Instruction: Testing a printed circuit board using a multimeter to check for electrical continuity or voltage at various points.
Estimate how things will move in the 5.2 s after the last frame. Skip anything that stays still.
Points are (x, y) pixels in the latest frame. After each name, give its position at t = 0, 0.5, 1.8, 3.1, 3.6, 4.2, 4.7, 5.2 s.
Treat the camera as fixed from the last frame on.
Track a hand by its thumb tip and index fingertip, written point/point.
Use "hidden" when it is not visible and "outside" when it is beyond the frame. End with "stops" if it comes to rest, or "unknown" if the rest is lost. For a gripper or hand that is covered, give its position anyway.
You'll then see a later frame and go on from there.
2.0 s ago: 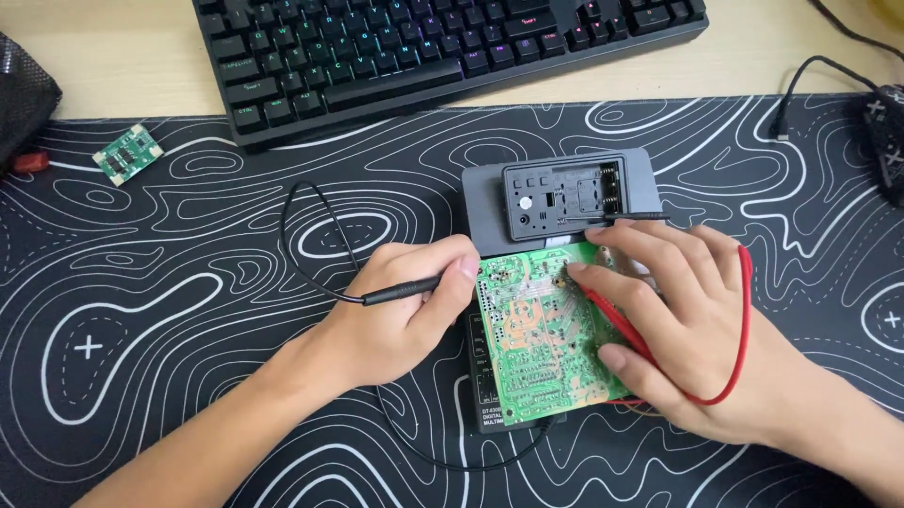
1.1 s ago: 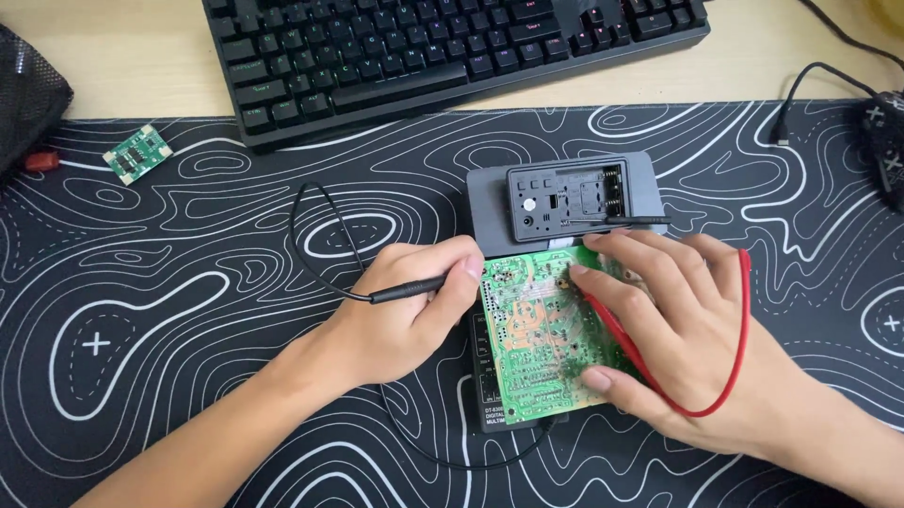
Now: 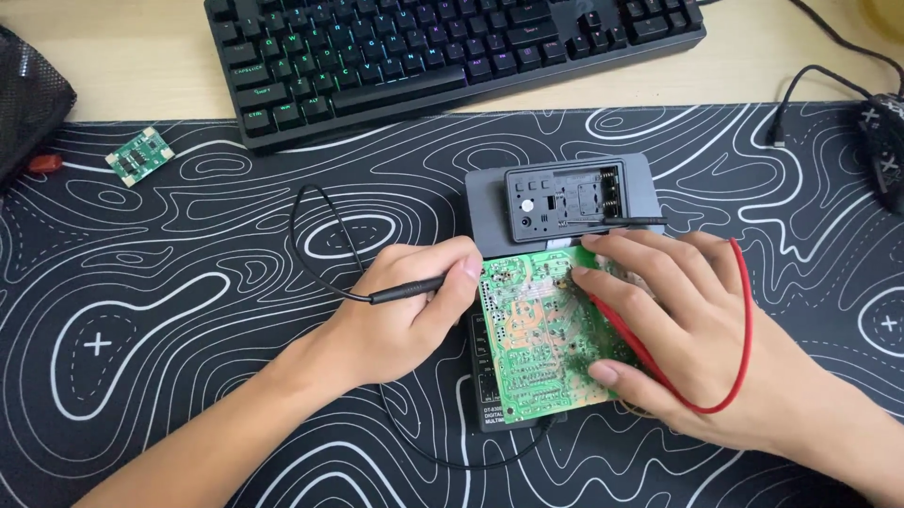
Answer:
green printed circuit board: (566, 333) (563, 334) (577, 364) (581, 323) stops
black multimeter probe: (418, 286) (416, 268) (439, 268) (418, 271) stops
red multimeter probe: (621, 330) (643, 361) (673, 324) (664, 294) (651, 306) (645, 315) (644, 322) (638, 327)
left hand: (474, 265)/(458, 304) (471, 252)/(464, 302) (497, 264)/(469, 324) (476, 257)/(473, 310) stops
right hand: (594, 366)/(580, 280) (635, 400)/(585, 315) (708, 312)/(654, 321) (684, 309)/(650, 285) (682, 321)/(642, 290) (678, 332)/(631, 296) (680, 338)/(631, 301) (673, 342)/(625, 309)

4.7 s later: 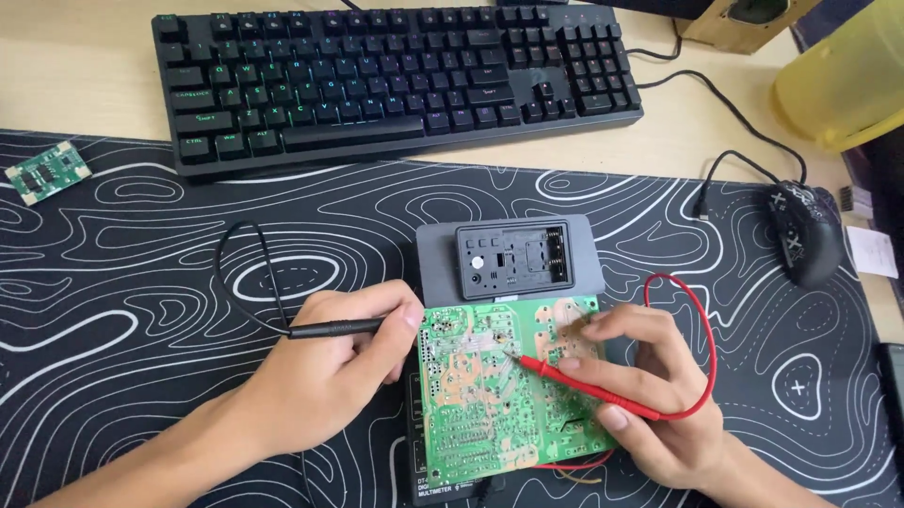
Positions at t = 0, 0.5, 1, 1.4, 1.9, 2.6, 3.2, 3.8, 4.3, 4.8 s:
red multimeter probe: (579, 385) (573, 391) (582, 375) (587, 362) (582, 364) (587, 369) (590, 374) (589, 374) (583, 375) (590, 380)
right hand: (612, 404)/(568, 363) (606, 408)/(561, 371) (615, 392)/(573, 354) (614, 379)/(574, 334) (606, 383)/(570, 338) (616, 387)/(576, 350) (622, 393)/(577, 354) (619, 393)/(574, 353) (615, 395)/(570, 354) (620, 402)/(573, 359)

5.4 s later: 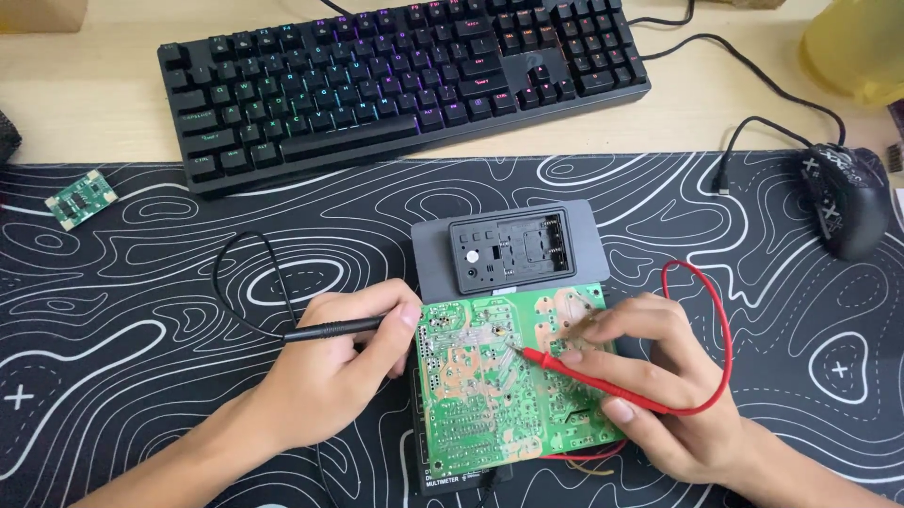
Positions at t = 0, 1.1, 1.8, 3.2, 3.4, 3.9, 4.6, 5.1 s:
red multimeter probe: (583, 378) (602, 375) (567, 399) (562, 410) (563, 409) (563, 410) (564, 400) (572, 396)
right hand: (616, 397)/(569, 363) (631, 393)/(589, 351) (584, 440)/(552, 381) (574, 456)/(547, 395) (577, 465)/(549, 393) (571, 478)/(560, 391) (576, 451)/(556, 380) (599, 442)/(567, 376)

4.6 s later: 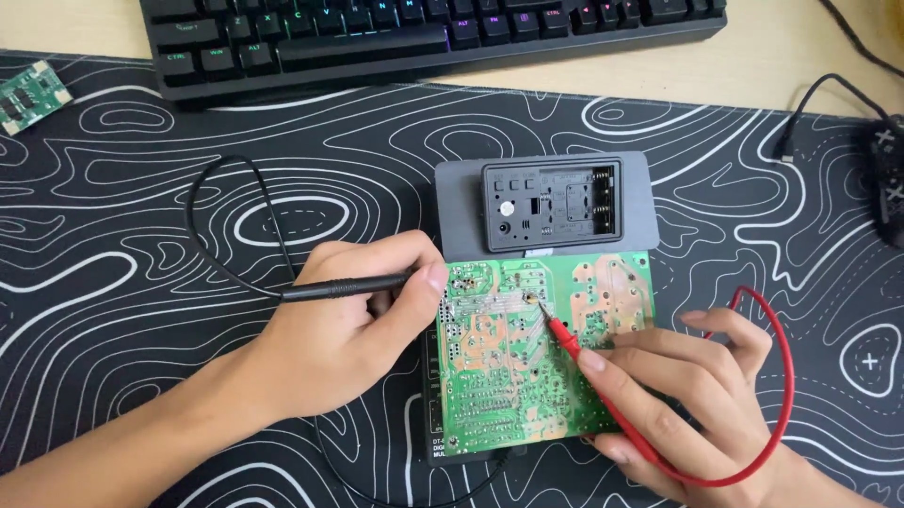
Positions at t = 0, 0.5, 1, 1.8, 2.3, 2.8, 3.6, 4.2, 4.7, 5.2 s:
green printed circuit board: (549, 350) (549, 353) (546, 354) (559, 368) (557, 364) (560, 361) (553, 356) stops
black multimeter probe: (359, 285) (363, 278) (367, 282) (374, 295) (373, 285) (367, 277) (377, 235) (387, 208) (393, 204) (396, 202)
red multimeter probe: (596, 381) (607, 378) (618, 368) (685, 280) (672, 326) (667, 338) (660, 348) (656, 347) (650, 350) (650, 352)
left hand: (442, 273)/(413, 321) (441, 269)/(410, 319) (440, 275)/(418, 324) (452, 291)/(423, 337) (449, 289)/(428, 334) (435, 294)/(424, 345) (442, 262)/(416, 339) (442, 257)/(409, 329) (445, 271)/(409, 322) (446, 271)/(407, 322)
right hand: (605, 436)/(589, 358) (635, 431)/(602, 355) (673, 419)/(609, 345) (768, 244)/(704, 269) (752, 346)/(682, 313) (701, 349)/(664, 319) (693, 352)/(637, 324) (689, 357)/(636, 326) (679, 363)/(627, 328) (678, 364)/(626, 330)

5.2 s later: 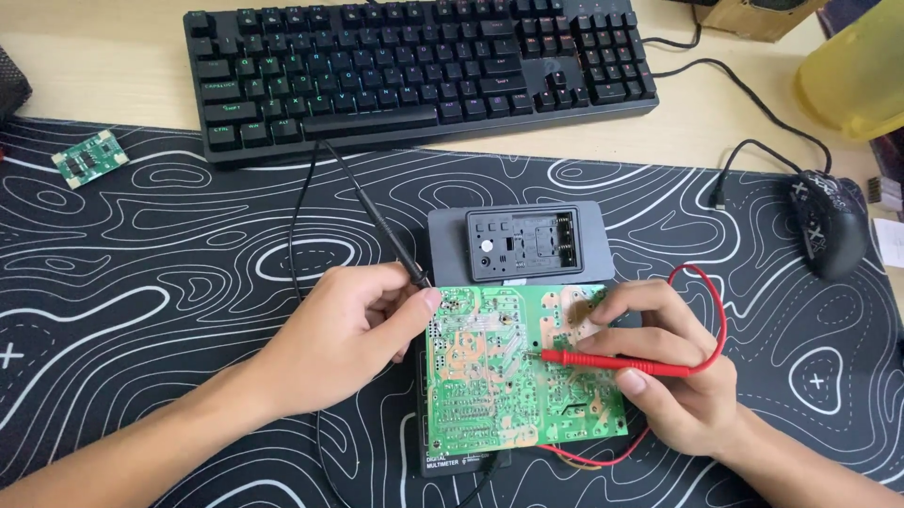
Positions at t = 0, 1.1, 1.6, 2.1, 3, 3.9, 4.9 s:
red multimeter probe: (606, 361) (615, 384) (617, 391) (619, 406) (618, 387) (613, 400) (613, 385)
right hand: (627, 369)/(587, 344) (638, 390)/(593, 367) (640, 395)/(590, 379) (642, 408)/(592, 395) (641, 391)/(597, 374) (638, 402)/(589, 388) (637, 388)/(588, 373)

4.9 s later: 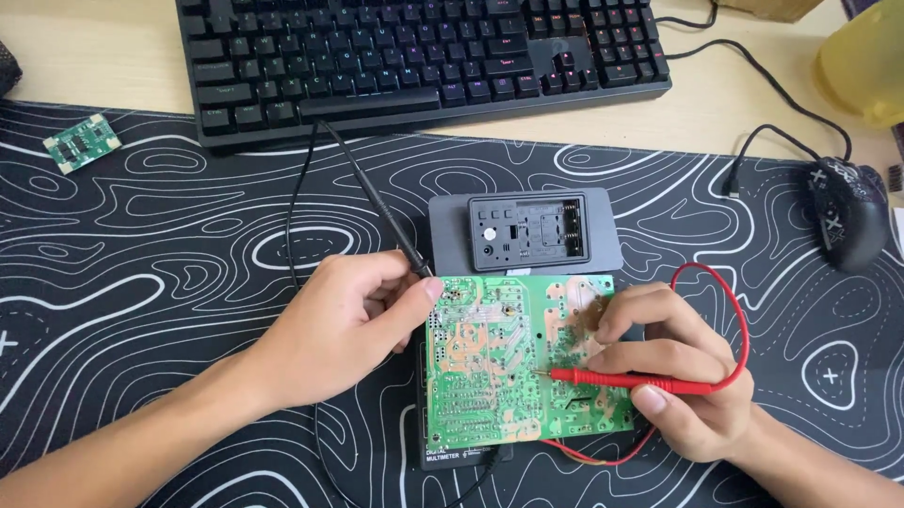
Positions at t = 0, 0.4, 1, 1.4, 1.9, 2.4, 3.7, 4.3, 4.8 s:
red multimeter probe: (619, 380) (620, 384) (613, 355) (612, 345) (601, 346) (603, 354) (625, 382) (623, 343) (622, 343)
right hand: (644, 382)/(593, 367) (648, 388)/(597, 371) (637, 360)/(594, 337) (638, 353)/(599, 329) (623, 354)/(586, 325) (627, 363)/(584, 332) (658, 377)/(591, 375) (653, 343)/(599, 328) (654, 342)/(601, 326)

